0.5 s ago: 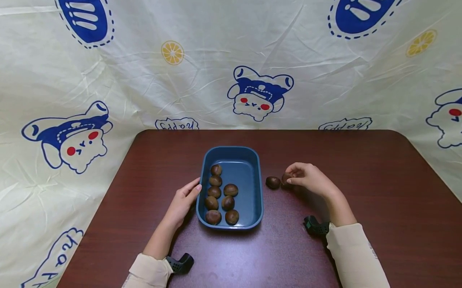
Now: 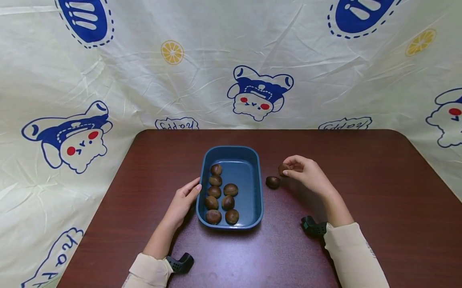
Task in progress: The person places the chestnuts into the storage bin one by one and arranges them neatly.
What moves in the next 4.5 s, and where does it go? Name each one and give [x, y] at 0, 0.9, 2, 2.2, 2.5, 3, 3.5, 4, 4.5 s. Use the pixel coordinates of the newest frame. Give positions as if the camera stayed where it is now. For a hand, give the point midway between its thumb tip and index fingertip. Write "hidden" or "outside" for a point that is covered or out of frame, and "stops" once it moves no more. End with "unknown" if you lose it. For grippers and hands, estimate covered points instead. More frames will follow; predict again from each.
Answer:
brown chestnut: [284, 170] [260, 163] [230, 176] stops
right hand: [291, 168] [268, 160] [236, 174] [236, 174] [236, 175] [237, 174] [236, 171] [245, 167] [263, 163]

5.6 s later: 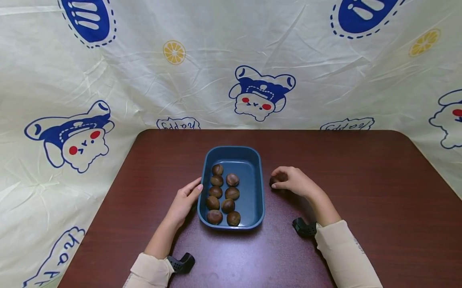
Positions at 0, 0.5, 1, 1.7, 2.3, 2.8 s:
dark brown chestnut: [274, 182] [276, 178] [275, 167] [255, 156] [233, 157] [229, 164]
right hand: [279, 180] [281, 177] [279, 166] [260, 156] [238, 157] [234, 164]

